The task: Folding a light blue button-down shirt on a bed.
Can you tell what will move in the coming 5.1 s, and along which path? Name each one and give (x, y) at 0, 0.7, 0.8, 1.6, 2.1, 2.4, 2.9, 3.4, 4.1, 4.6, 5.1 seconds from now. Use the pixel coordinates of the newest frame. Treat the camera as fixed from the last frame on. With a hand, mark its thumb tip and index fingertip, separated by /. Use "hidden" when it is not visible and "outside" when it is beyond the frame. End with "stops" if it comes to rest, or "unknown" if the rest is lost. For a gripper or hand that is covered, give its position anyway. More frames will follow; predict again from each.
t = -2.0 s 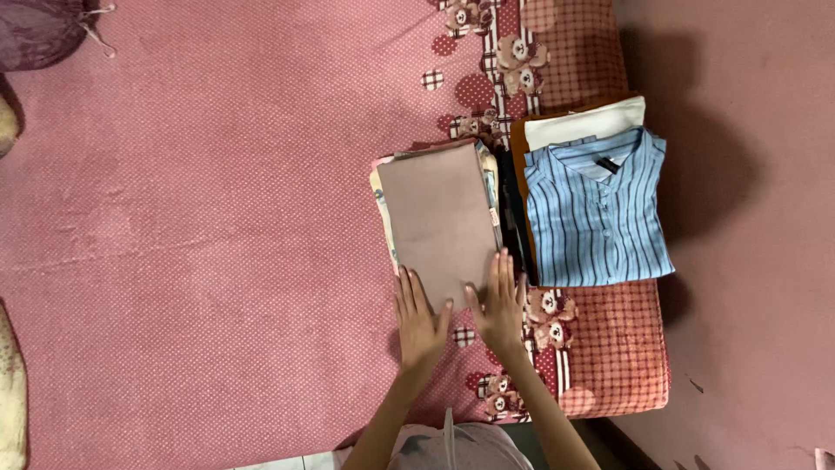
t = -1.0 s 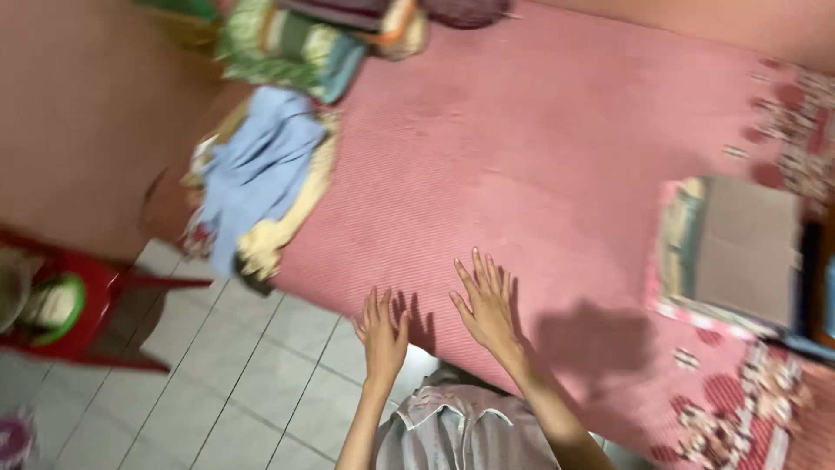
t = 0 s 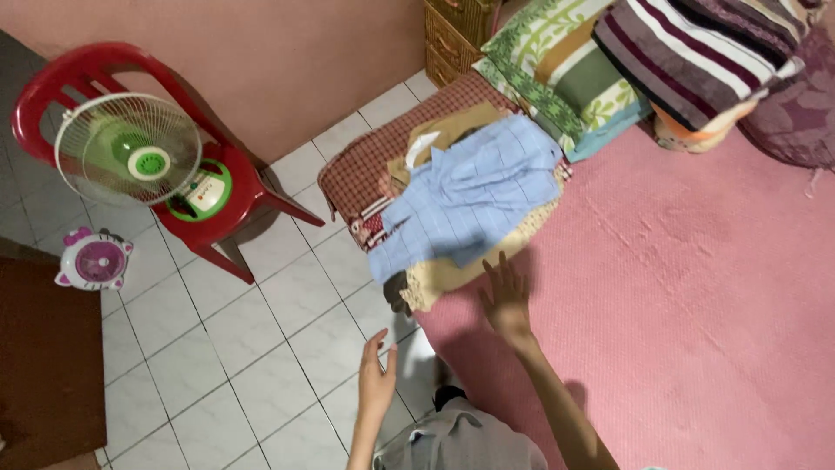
light blue checked button-down shirt: (467, 193) (467, 193) (480, 180) (478, 172) (480, 222) (475, 269) (507, 469) outside outside outside outside
left hand: (394, 346)/(384, 330) (428, 211)/(428, 210) (441, 201)/(436, 195) (463, 155)/(474, 128) (481, 232)/(495, 228) (502, 302)/(516, 298) (548, 376)/(556, 386) (714, 418)/(728, 435) (736, 405)/(725, 392) (698, 383)/(690, 388) (716, 393)/(700, 392)
right hand: (478, 290)/(488, 261) (459, 213)/(471, 192) (458, 209)/(471, 189) (490, 207)/(486, 206) (506, 289)/(527, 287) (529, 375)/(527, 357) outside outside outside outside outside

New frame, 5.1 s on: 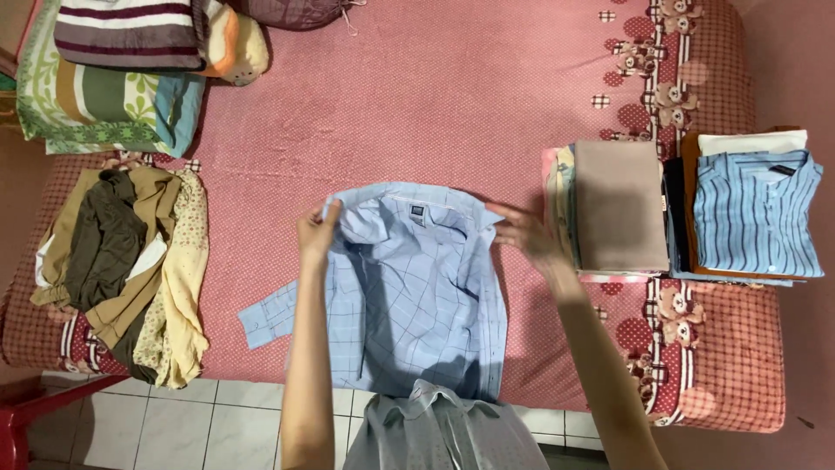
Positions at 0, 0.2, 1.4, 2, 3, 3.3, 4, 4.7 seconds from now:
light blue checked button-down shirt: (411, 294) (406, 296) (373, 295) (370, 308) (366, 302) (366, 300) (369, 291) (363, 292)
left hand: (337, 203)/(339, 212) (358, 223)/(355, 218) (339, 223)/(337, 219) (389, 264)/(388, 257) (347, 206)/(345, 198) (397, 241)/(393, 232) (388, 206)/(386, 199) (382, 211)/(382, 209)
right hand: (496, 225)/(487, 206) (481, 237)/(472, 226) (393, 230)/(403, 225) (397, 264)/(404, 258) (422, 282)/(424, 273) (400, 269)/(399, 255) (418, 262)/(404, 251) (399, 257)/(396, 248)

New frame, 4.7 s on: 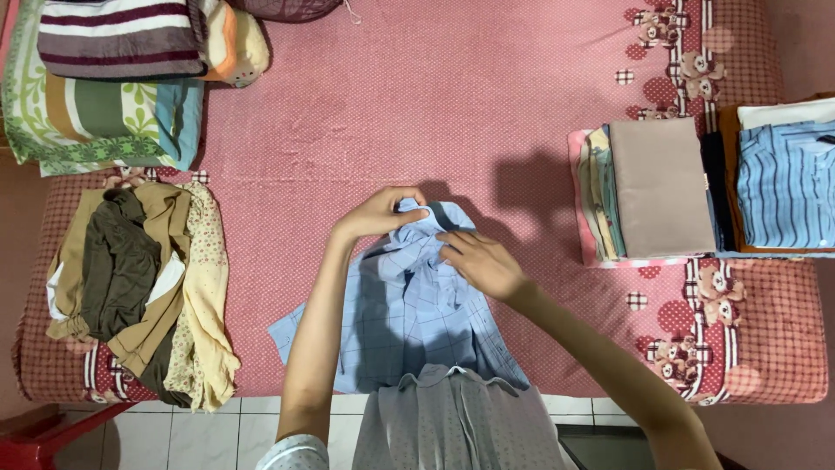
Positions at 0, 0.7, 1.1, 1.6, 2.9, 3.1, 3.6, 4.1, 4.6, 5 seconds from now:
left hand: (427, 217)/(425, 213) (436, 242)/(441, 234) (436, 247)/(441, 242) (438, 253)/(443, 246) (440, 252)/(439, 240) (439, 255)/(438, 244) (436, 253)/(437, 248) (442, 240)/(439, 231) (437, 246)/(431, 240) (435, 248)/(428, 238)
right hand: (450, 264)/(445, 254) (448, 248)/(451, 235) (447, 254)/(452, 243) (449, 256)/(453, 246) (450, 254)/(454, 242) (449, 258)/(453, 246) (448, 258)/(451, 248) (446, 247)/(456, 242) (442, 253)/(448, 248) (441, 254)/(439, 252)

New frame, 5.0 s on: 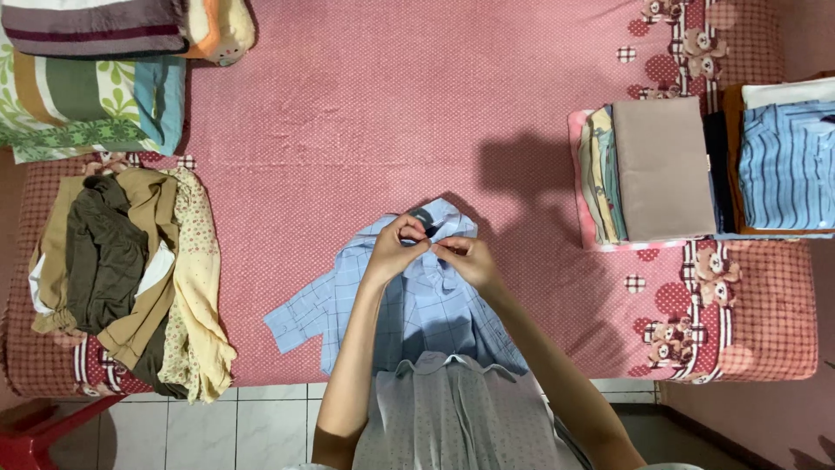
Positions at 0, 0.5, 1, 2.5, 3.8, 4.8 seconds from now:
light blue checked button-down shirt: (417, 298) (418, 298) (416, 290) (413, 254) (423, 276) (436, 274)
left hand: (429, 244)/(423, 234) (425, 240)/(419, 231) (387, 219)/(385, 195) (407, 276)/(404, 269) (390, 362)/(392, 359) (362, 373)/(331, 369)
right hand: (436, 250)/(434, 247) (431, 248)/(436, 249) (476, 233)/(480, 223) (506, 294)/(496, 304) (495, 362)/(495, 358) (502, 366)/(508, 370)

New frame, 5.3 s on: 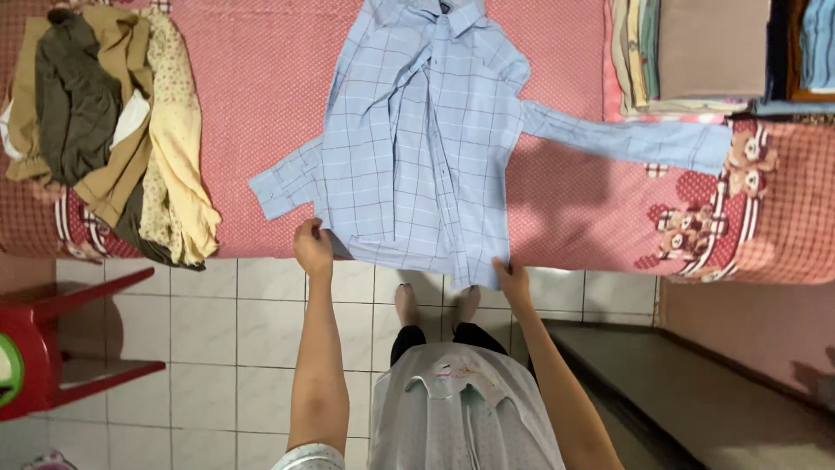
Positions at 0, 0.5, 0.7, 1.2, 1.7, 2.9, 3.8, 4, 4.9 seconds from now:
light blue checked button-down shirt: (420, 146) (414, 139) (411, 142) (417, 140) (415, 138) (413, 120) (417, 129) (418, 128) (401, 117)
left hand: (320, 229)/(314, 220) (310, 235)/(303, 240) (349, 228)/(352, 236) (330, 228)/(331, 238) (341, 241)/(341, 241) (388, 121)/(385, 116) (431, 81)/(425, 72) (432, 79)/(428, 69) (436, 78)/(436, 75)
right hand: (496, 258)/(502, 267) (473, 254)/(496, 251) (438, 255)/(457, 243) (399, 265)/(404, 260) (395, 241)/(391, 237) (445, 103)/(442, 100) (437, 94)/(443, 96) (438, 91)/(442, 94) (445, 71)/(447, 68)

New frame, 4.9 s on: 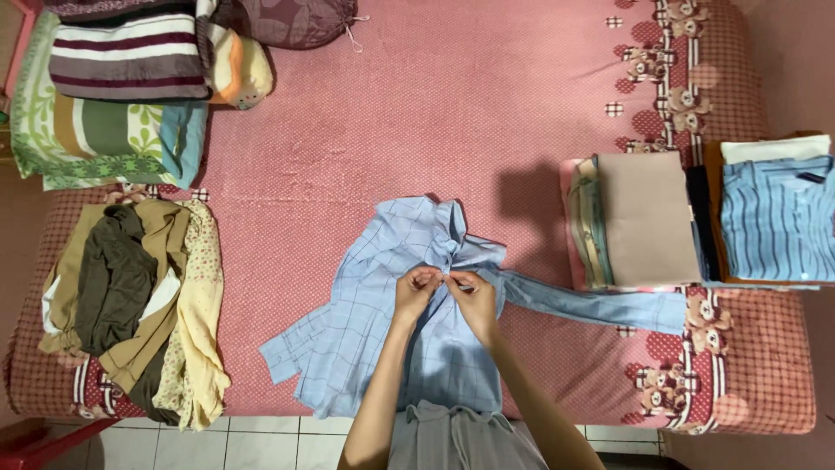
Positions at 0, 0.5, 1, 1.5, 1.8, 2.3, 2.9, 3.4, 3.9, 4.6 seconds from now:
light blue checked button-down shirt: (411, 311) (429, 336) (424, 328) (424, 319) (424, 315) (423, 307) (435, 315) (438, 323) (435, 320) (429, 313)
left hand: (439, 276)/(440, 273) (454, 294)/(455, 289) (447, 295)/(449, 292) (455, 296)/(453, 289) (451, 291)/(452, 287) (455, 311)/(452, 305) (459, 317)/(458, 309) (461, 326)/(461, 318) (456, 322)/(455, 316) (442, 313)/(445, 306)
right hand: (448, 278)/(449, 273) (465, 299)/(464, 293) (459, 307)/(464, 304) (467, 294)/(462, 290) (467, 294)/(462, 292) (479, 290)/(472, 286) (473, 317)/(482, 307) (483, 328)/(488, 324) (461, 323)/(462, 317) (452, 316)/(450, 311)

